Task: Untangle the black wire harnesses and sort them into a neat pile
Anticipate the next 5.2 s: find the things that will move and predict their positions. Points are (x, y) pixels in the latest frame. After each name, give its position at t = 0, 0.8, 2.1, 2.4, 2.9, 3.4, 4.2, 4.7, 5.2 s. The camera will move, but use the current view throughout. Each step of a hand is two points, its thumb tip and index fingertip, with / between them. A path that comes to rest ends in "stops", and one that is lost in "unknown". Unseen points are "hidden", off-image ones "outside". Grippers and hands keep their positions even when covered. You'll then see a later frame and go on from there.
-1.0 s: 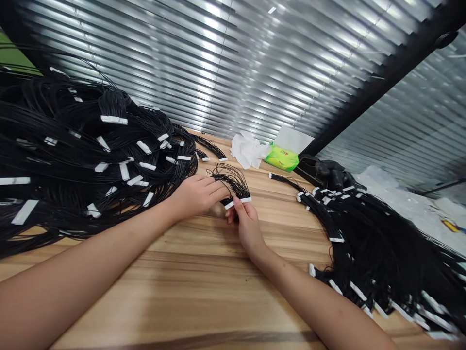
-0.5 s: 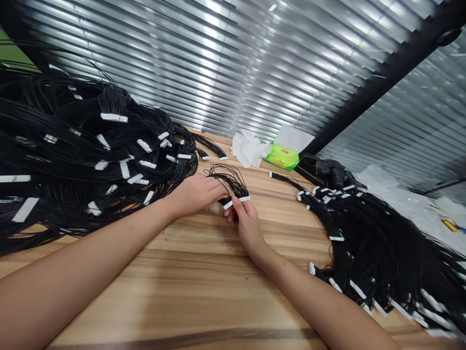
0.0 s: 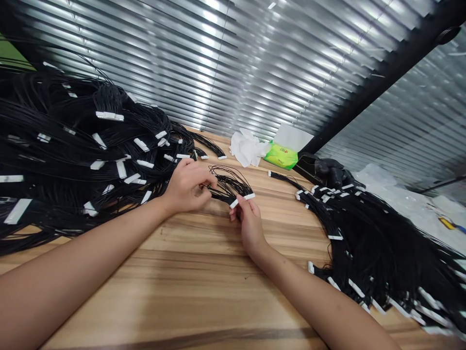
black wire harness with white connectors: (230, 184) (227, 183) (220, 182) (219, 180) (225, 180) (232, 178) (233, 177) (229, 177) (220, 178)
left hand: (208, 185)/(211, 187) (214, 187)/(217, 167) (210, 166)/(218, 164) (211, 172)/(217, 166) (215, 174)/(212, 162) (225, 193)/(224, 191) (224, 190)/(223, 189) (205, 170)/(206, 166) (200, 160)/(201, 157)
right hand: (237, 194)/(236, 205) (233, 195)/(231, 209) (226, 198)/(223, 213) (223, 199)/(219, 215) (231, 194)/(227, 210) (236, 192)/(231, 204) (236, 193)/(231, 206) (234, 193)/(229, 209) (225, 204)/(220, 216)

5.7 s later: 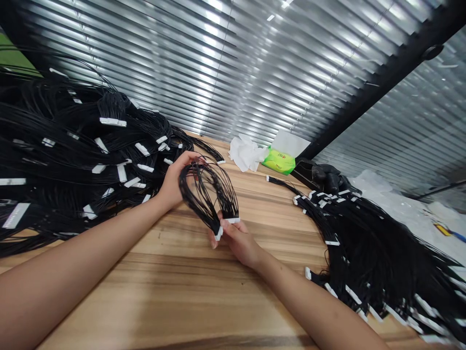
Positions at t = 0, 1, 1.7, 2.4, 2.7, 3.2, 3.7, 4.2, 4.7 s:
black wire harness with white connectors: (209, 187) (219, 183) (226, 181) (230, 180) (231, 178) (232, 180) (227, 180) (213, 185) (207, 188)
left hand: (206, 170)/(203, 163) (202, 162)/(201, 160) (213, 189)/(224, 168) (216, 183)/(219, 179) (220, 195)/(223, 192) (223, 195)/(221, 194) (206, 171)/(206, 170) (198, 165)/(201, 162) (205, 167)/(205, 164)
right hand: (222, 220)/(213, 231) (236, 199)/(233, 208) (230, 198)/(227, 214) (235, 196)/(232, 212) (236, 196)/(234, 211) (235, 196)/(234, 210) (233, 197)/(227, 215) (221, 207)/(218, 227) (218, 211)/(216, 232)

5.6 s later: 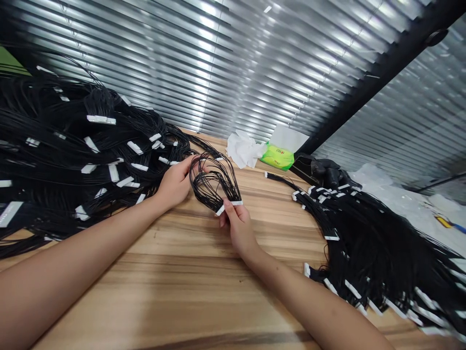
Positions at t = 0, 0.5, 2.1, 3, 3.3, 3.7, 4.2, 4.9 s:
black wire harness with white connectors: hidden hidden hidden hidden (364, 215) (388, 199) (447, 178) (251, 214)
left hand: (201, 166)/(207, 157) (201, 175)/(210, 163) (208, 187)/(209, 182) (208, 187)/(211, 188) (208, 188)/(212, 189) (207, 188)/(211, 189) (208, 183)/(216, 169) (221, 209)/(211, 203)
right hand: (225, 197)/(222, 212) (217, 200)/(213, 219) (191, 205)/(194, 207) (325, 228)/(332, 228) (349, 217)/(356, 213) (420, 199)/(408, 205) outside (281, 262)/(274, 263)

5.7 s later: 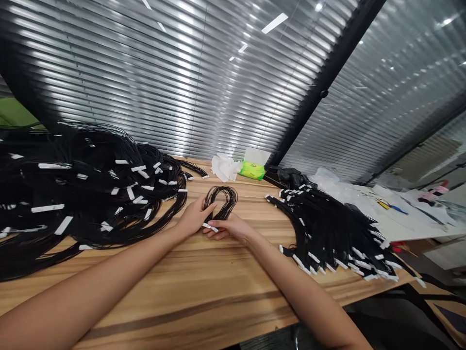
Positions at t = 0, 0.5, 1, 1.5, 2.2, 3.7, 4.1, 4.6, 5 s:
black wire harness with white connectors: (221, 198) (223, 202) (224, 202) (213, 196) (215, 197) (224, 188) (226, 187) (233, 186) (231, 185)
left hand: (216, 201)/(212, 200) (226, 212)/(221, 230) (227, 216)/(238, 220) (217, 211)/(230, 203) (218, 216)/(232, 203) (220, 200)/(218, 210) (219, 202)/(217, 207) (199, 185)/(198, 195) (218, 207)/(216, 215)
right hand: (209, 221)/(205, 224) (214, 221)/(208, 225) (217, 227)/(209, 233) (216, 220)/(210, 225) (218, 218)/(212, 226) (229, 206)/(224, 216) (229, 205)/(226, 216) (235, 203)/(232, 212) (231, 210)/(231, 222)

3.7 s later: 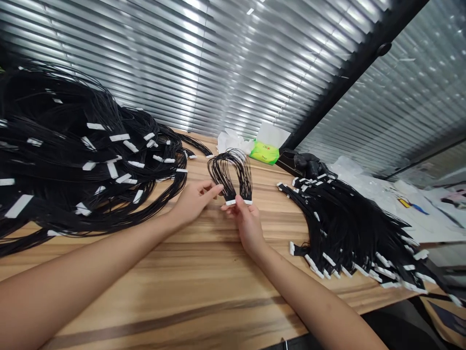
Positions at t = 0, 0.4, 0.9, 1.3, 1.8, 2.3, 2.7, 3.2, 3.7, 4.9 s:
black wire harness with white connectors: (231, 172) (233, 171) (241, 170) (239, 169) (239, 173) (239, 173) (237, 173) (239, 173) (239, 171) (225, 175)
left hand: (224, 186)/(221, 197) (222, 188)/(220, 194) (200, 165)/(197, 177) (221, 194)/(218, 203) (208, 191)/(197, 192) (221, 190)/(224, 191) (225, 193)/(222, 197) (203, 167)/(200, 179) (205, 181)/(211, 170) (211, 181)/(217, 184)
right hand: (235, 195)/(229, 205) (235, 192)/(230, 205) (243, 191)/(237, 201) (238, 199)/(235, 213) (240, 194)/(235, 204) (239, 194)/(232, 205) (234, 195)/(229, 207) (240, 194)/(234, 203) (240, 196)/(234, 209) (233, 200)/(223, 214)

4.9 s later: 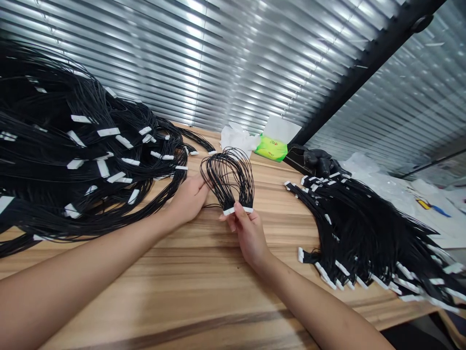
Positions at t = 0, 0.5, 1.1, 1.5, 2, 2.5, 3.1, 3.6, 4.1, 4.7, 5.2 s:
black wire harness with white connectors: (228, 174) (225, 175) (240, 173) (239, 174) (236, 170) (250, 171) (238, 171) (225, 177) (222, 177) (223, 178) (244, 172)
left hand: (213, 180)/(219, 183) (223, 192)/(227, 193) (225, 193)/(227, 195) (225, 197)/(227, 198) (224, 196)/(218, 197) (212, 176)/(207, 184) (215, 184)/(214, 187) (214, 186)/(222, 179) (214, 184)/(221, 181) (216, 186)/(222, 183) (224, 194)/(224, 193)
right hand: (236, 202)/(225, 217) (233, 204)/(224, 221) (243, 196)/(235, 209) (242, 195)/(236, 209) (239, 193)/(236, 211) (258, 189)/(251, 199) (248, 197)/(241, 210) (237, 205)/(229, 218) (236, 206)/(227, 217) (232, 212)/(226, 217) (245, 197)/(240, 214)

